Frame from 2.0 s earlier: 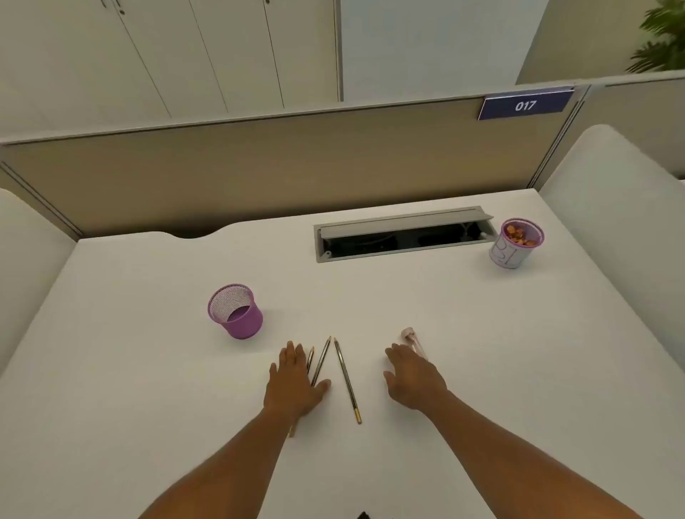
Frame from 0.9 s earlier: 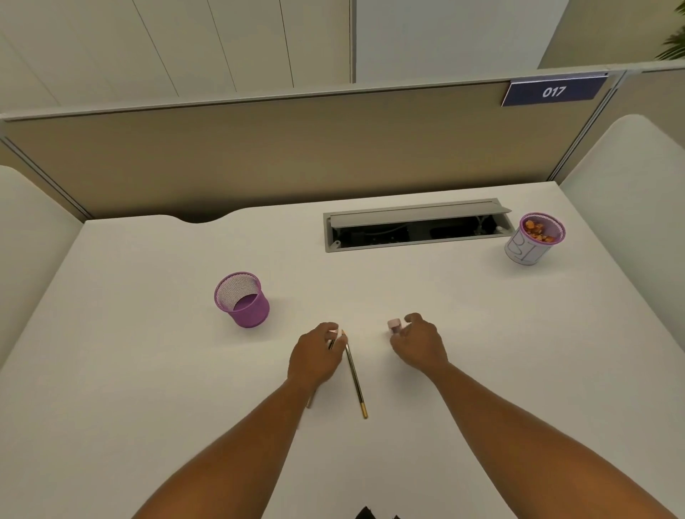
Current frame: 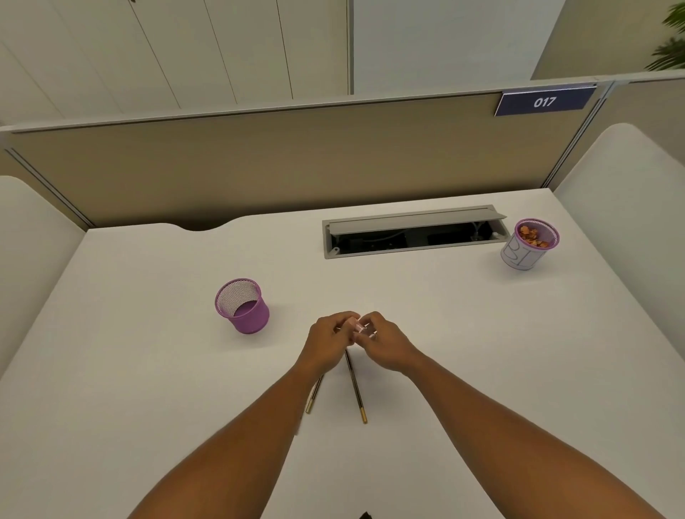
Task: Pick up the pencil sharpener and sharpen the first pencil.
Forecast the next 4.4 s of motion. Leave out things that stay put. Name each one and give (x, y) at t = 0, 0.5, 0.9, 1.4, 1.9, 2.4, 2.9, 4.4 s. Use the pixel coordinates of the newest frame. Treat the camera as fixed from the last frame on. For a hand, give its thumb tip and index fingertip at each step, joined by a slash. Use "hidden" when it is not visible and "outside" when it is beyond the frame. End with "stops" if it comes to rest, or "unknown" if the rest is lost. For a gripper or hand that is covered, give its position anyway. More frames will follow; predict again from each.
pink pencil sharpener with clear tube: (361, 326) (347, 317) (331, 314) (315, 329) (318, 333) (318, 335) (316, 340) (307, 295)
dark pencil with gold end: (354, 382) (354, 382) (354, 382) (354, 379) (362, 362) (370, 340) (364, 336) (368, 327)
left hand: (351, 320)/(364, 323) (335, 314)/(351, 322) (340, 307)/(356, 311) (326, 330)/(329, 338) (327, 342)/(324, 333) (323, 349)/(322, 339) (329, 340)/(324, 326) (314, 296)/(317, 283)
right hand: (352, 331)/(359, 325) (351, 326)/(355, 317) (335, 317)/(341, 317) (351, 380)/(363, 369) (364, 367)/(364, 365) (376, 341)/(366, 336) (374, 335)/(367, 331) (375, 316)/(385, 332)

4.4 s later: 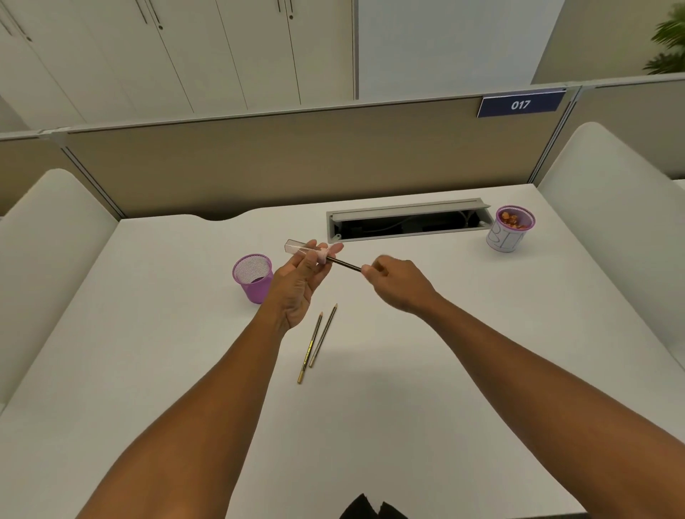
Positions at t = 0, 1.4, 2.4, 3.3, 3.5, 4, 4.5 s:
pink pencil sharpener with clear tube: (310, 251) (318, 239) (323, 236) (326, 225) (323, 221) (327, 223) (318, 221)
dark pencil with gold end: (358, 269) (368, 259) (370, 252) (373, 248) (367, 243) (374, 243) (367, 238)
left hand: (316, 252)/(319, 244) (323, 241)/(327, 232) (328, 236)/(332, 229) (331, 224)/(336, 216) (329, 222)/(332, 215) (332, 225)/(337, 216) (323, 222)/(327, 212)
right hand: (365, 266)/(374, 282) (371, 253)/(374, 272) (384, 250)/(392, 264) (382, 248)/(383, 264) (372, 243)/(379, 253) (378, 238)/(375, 260) (380, 240)/(390, 259)

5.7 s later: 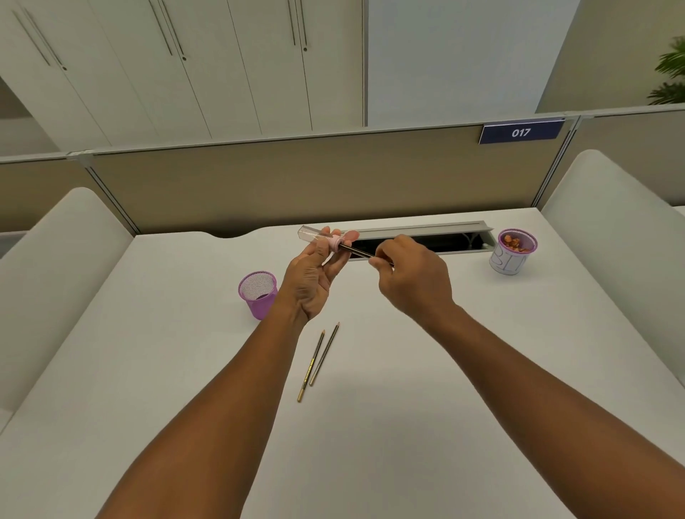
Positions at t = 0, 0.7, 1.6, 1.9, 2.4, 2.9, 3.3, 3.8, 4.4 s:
dark pencil with gold end: (366, 255) (366, 254) (368, 268) (368, 277) (367, 269) (365, 263) (365, 255) (361, 254) (368, 262)
left hand: (331, 241)/(335, 231) (333, 239)/(341, 230) (319, 242)/(328, 235) (317, 244)/(325, 236) (325, 246)/(331, 239) (333, 246)/(337, 239) (328, 245)/(332, 239) (324, 242)/(328, 235) (333, 243)/(337, 237)
right hand: (376, 255)/(382, 262) (379, 255)/(383, 268) (377, 269)/(375, 276) (374, 280)/(371, 280) (374, 270)/(370, 269) (370, 260)/(366, 275) (381, 254)/(388, 265) (365, 255)/(374, 259) (373, 265)/(378, 269)

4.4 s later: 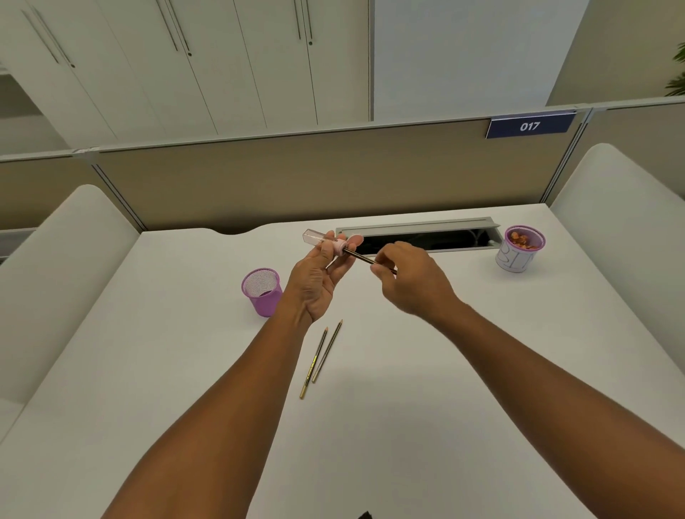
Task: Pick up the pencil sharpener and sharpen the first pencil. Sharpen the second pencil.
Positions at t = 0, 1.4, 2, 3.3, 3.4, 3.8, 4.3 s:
pink pencil sharpener with clear tube: (330, 242) (334, 261) (333, 264) (332, 264) (332, 267) (328, 293) (317, 312)
dark pencil with gold end: (369, 260) (364, 273) (360, 278) (378, 288) (382, 290) (407, 341) (396, 354)
left hand: (334, 241)/(338, 235) (338, 261)/(343, 252) (333, 266)/(342, 256) (332, 263)/(340, 257) (331, 266)/(339, 258) (328, 291)/(337, 285) (316, 309)/(323, 306)
right hand: (375, 263)/(380, 267) (380, 274)/(386, 286) (360, 281)/(370, 283) (378, 289)/(375, 287) (384, 293)/(382, 290) (403, 326)/(402, 322) (396, 341)/(391, 339)

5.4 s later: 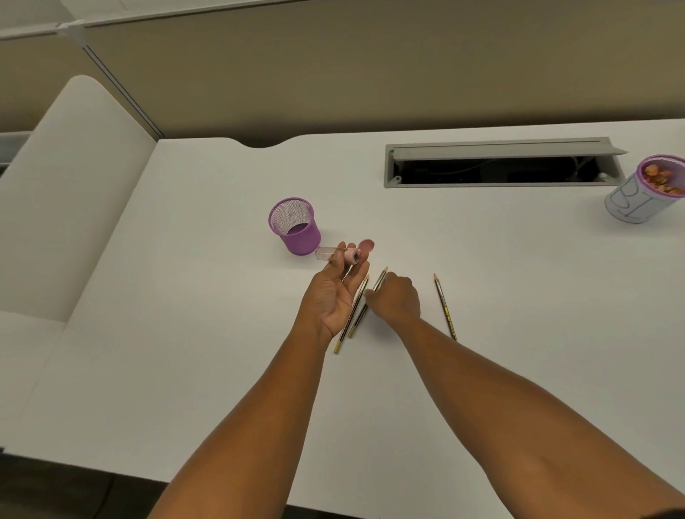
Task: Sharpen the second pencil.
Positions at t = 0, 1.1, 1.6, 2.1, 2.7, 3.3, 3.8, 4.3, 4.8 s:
pink pencil sharpener with clear tube: (342, 255) (350, 231) (370, 217) (377, 214) (381, 209) (405, 218) (411, 196) (429, 189) (421, 200)
dark pencil with gold end: (367, 303) (421, 240) (430, 228) (421, 224) (439, 227) (454, 228) (461, 217) (477, 227) (470, 220)
left hand: (343, 252)/(351, 248) (355, 225)/(364, 232) (377, 215)/(385, 209) (386, 212)/(389, 203) (390, 207)/(397, 197) (413, 218)/(422, 208) (419, 194)/(429, 189) (433, 190)/(449, 181) (430, 196)/(440, 195)
right hand: (368, 290)/(381, 289) (419, 239)/(414, 234) (431, 232)/(426, 223) (434, 226)/(441, 226) (467, 228)/(484, 261) (489, 231)/(492, 249) (496, 223)/(493, 234) (499, 232)/(491, 262) (504, 233)/(500, 239)

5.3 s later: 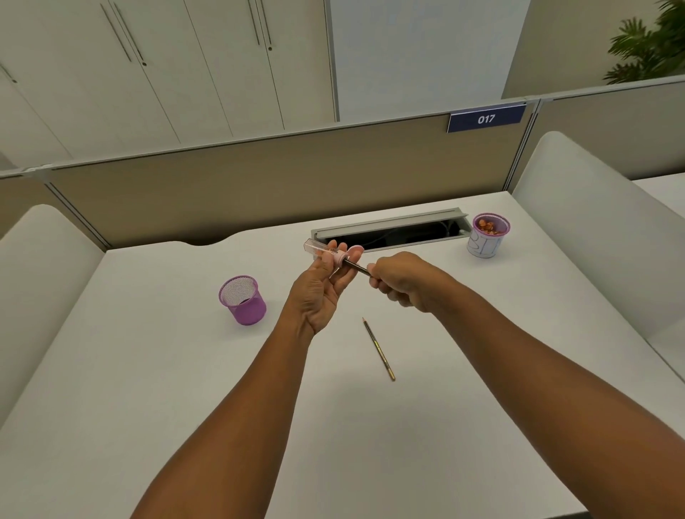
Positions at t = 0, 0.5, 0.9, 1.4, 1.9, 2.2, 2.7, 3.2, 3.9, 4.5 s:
dark pencil with gold end: (366, 272) (364, 258) (361, 266) (354, 260) (362, 260) (364, 259) (362, 260) (364, 270) (361, 264) (362, 259)
right hand: (375, 272)/(371, 287) (372, 261)/(380, 266) (368, 264)/(368, 284) (366, 257)/(370, 275) (370, 266)/(376, 270) (377, 258)/(384, 278) (372, 264)/(378, 273) (373, 266)/(367, 285) (372, 262)/(377, 278) (375, 267)/(378, 269)

